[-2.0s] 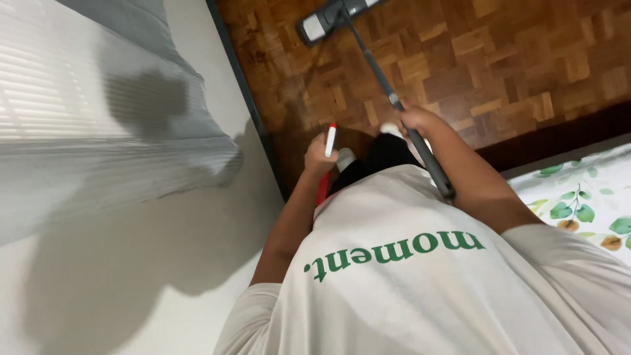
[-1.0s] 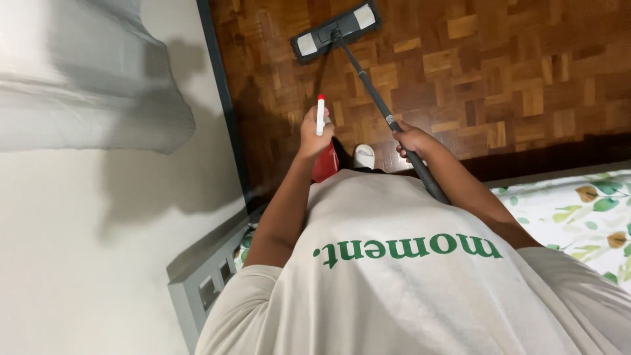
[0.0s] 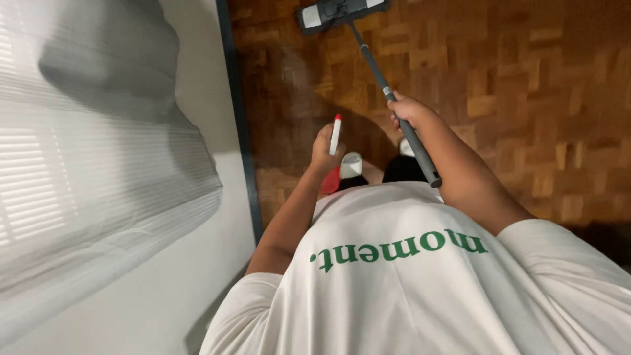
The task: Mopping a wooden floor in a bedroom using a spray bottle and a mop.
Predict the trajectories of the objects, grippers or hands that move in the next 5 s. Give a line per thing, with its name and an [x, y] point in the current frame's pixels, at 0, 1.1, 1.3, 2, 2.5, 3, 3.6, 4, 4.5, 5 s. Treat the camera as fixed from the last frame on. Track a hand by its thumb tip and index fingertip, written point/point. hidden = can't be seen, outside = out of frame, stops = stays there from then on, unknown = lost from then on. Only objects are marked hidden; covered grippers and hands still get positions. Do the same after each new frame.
gray flat mop: [373, 64] [397, 64] [410, 89] [465, 132] [533, 135] [495, 138] [437, 144] [391, 139] [320, 129] [307, 124]
red spray bottle with white trigger head: [332, 161] [420, 199] [438, 223] [500, 239] [560, 213] [546, 214] [486, 218] [461, 225] [419, 199] [407, 188]
left hand: [342, 147]/[340, 128] [412, 182]/[397, 175] [419, 204]/[412, 203] [481, 222]/[470, 219] [536, 197]/[522, 196] [520, 202]/[507, 202] [473, 206]/[453, 205] [446, 215]/[429, 214] [405, 190]/[387, 189] [393, 182]/[374, 182]
right hand: [388, 101]/[396, 92] [430, 87]/[427, 73] [447, 110]/[442, 94] [519, 143]/[505, 127] [619, 136]/[594, 122] [557, 139]/[535, 130] [485, 146]/[466, 136] [436, 139]/[420, 131] [356, 123]/[345, 118] [340, 115]/[331, 111]

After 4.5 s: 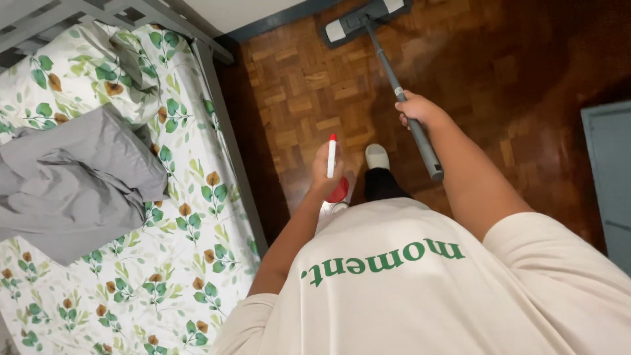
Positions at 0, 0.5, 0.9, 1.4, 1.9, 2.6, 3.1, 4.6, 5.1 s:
gray flat mop: [386, 67] [390, 51] [381, 92] [365, 162] [353, 143] [338, 65] [339, 89] [373, 255] [361, 236]
red spray bottle with white trigger head: [334, 177] [344, 164] [333, 187] [311, 226] [299, 228] [309, 192] [302, 212] [336, 332] [330, 323]
left hand: [340, 163]/[338, 145] [347, 149]/[344, 130] [337, 172]/[335, 155] [317, 211]/[315, 196] [304, 214]/[300, 199] [312, 179]/[305, 161] [304, 198]/[297, 181] [336, 316]/[329, 305] [328, 303]/[326, 296]
right hand: [398, 105]/[400, 94] [404, 87]/[407, 77] [394, 134]/[399, 123] [382, 210]/[390, 194] [365, 183]/[370, 171] [348, 92]/[351, 93] [351, 119]/[354, 122] [391, 295]/[394, 278] [381, 280]/[382, 256]

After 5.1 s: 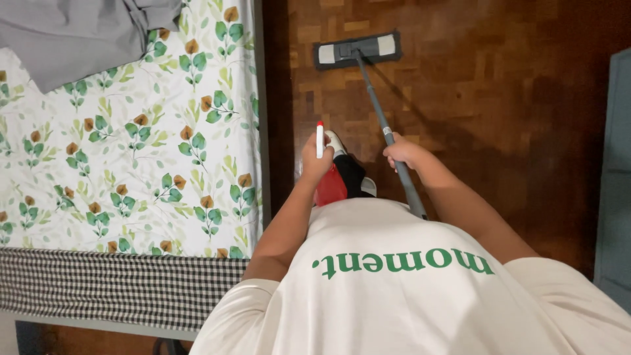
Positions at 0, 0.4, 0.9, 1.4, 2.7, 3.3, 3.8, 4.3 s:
gray flat mop: [377, 106] [368, 84] [358, 45] outside [327, 27] [324, 48] outside [321, 3]
red spray bottle with white trigger head: [326, 172] [321, 145] [303, 113] [295, 69] [281, 93] [278, 113] [283, 73] [278, 69]
left hand: [330, 149]/[330, 140] [326, 120]/[325, 111] [304, 81]/[303, 80] [292, 40]/[290, 41] [285, 77]/[285, 61] [286, 96]/[286, 81] [282, 56]/[284, 43] [278, 52]/[278, 35]
right hand: [386, 154]/[390, 138] [379, 135]/[384, 120] [370, 102]/[374, 89] [357, 18]/[358, 11] [343, 80]/[349, 63] [338, 95]/[344, 79] [324, 7]/[325, 14] [329, 32]/[332, 24]

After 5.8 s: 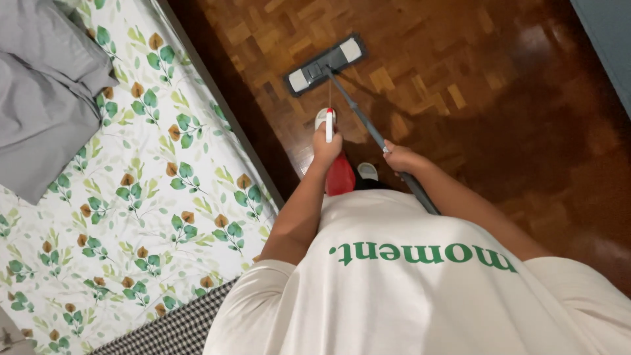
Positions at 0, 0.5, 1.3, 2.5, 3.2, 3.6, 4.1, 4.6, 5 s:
gray flat mop: [365, 120] [357, 100] [313, 10] outside outside outside outside outside outside
red spray bottle with white trigger head: [336, 162] [328, 148] [278, 85] [316, 10] [343, 34] [344, 15] outside [364, 20] [387, 62]
left hand: [340, 134]/[336, 128] [333, 121]/[331, 117] [281, 66]/[279, 53] outside [350, 7]/outside outside outside outside [395, 41]/[396, 22]
right hand: [386, 155]/[386, 143] [375, 128]/[375, 118] [320, 36]/[326, 26] outside [409, 19]/[411, 18] outside outside outside [450, 25]/[451, 27]

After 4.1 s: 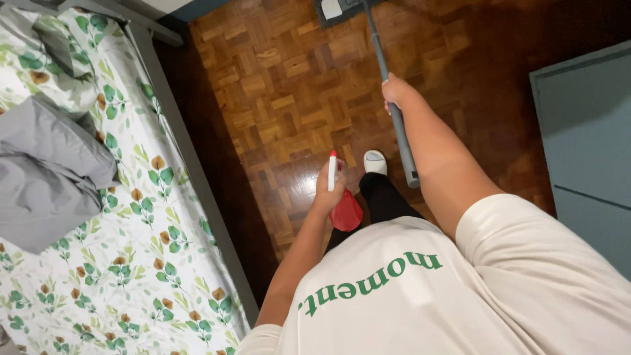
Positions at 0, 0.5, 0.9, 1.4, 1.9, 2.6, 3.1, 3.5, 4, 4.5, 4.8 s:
gray flat mop: [381, 57] [396, 128] [416, 194] [446, 247] [476, 307] [474, 290] [483, 256] [528, 209] [537, 170] [550, 232] [551, 280]
red spray bottle with white trigger head: [341, 197] [331, 232] [344, 271] [385, 304] [425, 324] [411, 306] [415, 299] [443, 299] [476, 325] [466, 331] [466, 346]
left hand: [345, 180]/[344, 164] [340, 215]/[339, 200] [354, 256]/[357, 243] [395, 289]/[398, 277] [449, 312]/[450, 304] [432, 291]/[430, 282] [434, 286]/[433, 276] [457, 281]/[454, 268] [480, 305]/[473, 291] [473, 311]/[469, 299] [474, 328]/[473, 316]
right hand: [386, 83]/[388, 80] [399, 155]/[403, 149] [416, 222]/[420, 213] [451, 277]/[453, 265] [480, 343]/[481, 329] [474, 327]/[476, 314] [482, 288]/[483, 277] [531, 240]/[529, 234] [539, 198]/[539, 188] [562, 265]/[559, 251] [563, 316]/[563, 300]

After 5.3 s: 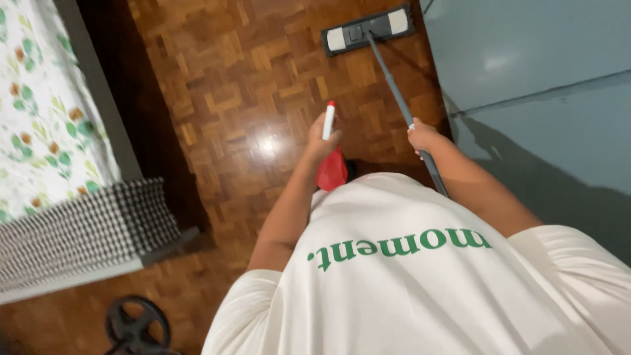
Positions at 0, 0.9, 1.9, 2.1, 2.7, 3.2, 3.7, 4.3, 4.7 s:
gray flat mop: [398, 97] [419, 142] [354, 61] [360, 69] [383, 117] [367, 127] [327, 95] [282, 53] [256, 17]
red spray bottle with white trigger head: [330, 154] [366, 201] [306, 170] [303, 172] [344, 182] [343, 194] [304, 174] [272, 162] [243, 128]
left hand: [341, 133]/[337, 119] [367, 179]/[361, 168] [301, 142]/[298, 137] [298, 141]/[297, 140] [339, 158]/[331, 150] [335, 172]/[325, 165] [296, 155]/[286, 146] [265, 143]/[254, 136] [236, 111]/[223, 103]
right hand: [411, 130]/[417, 122] [440, 176]/[440, 160] [364, 96]/[369, 85] [373, 105]/[376, 90] [408, 148]/[407, 132] [392, 155]/[389, 137] [349, 118]/[348, 105] [309, 80]/[306, 68] [286, 38]/[281, 27]

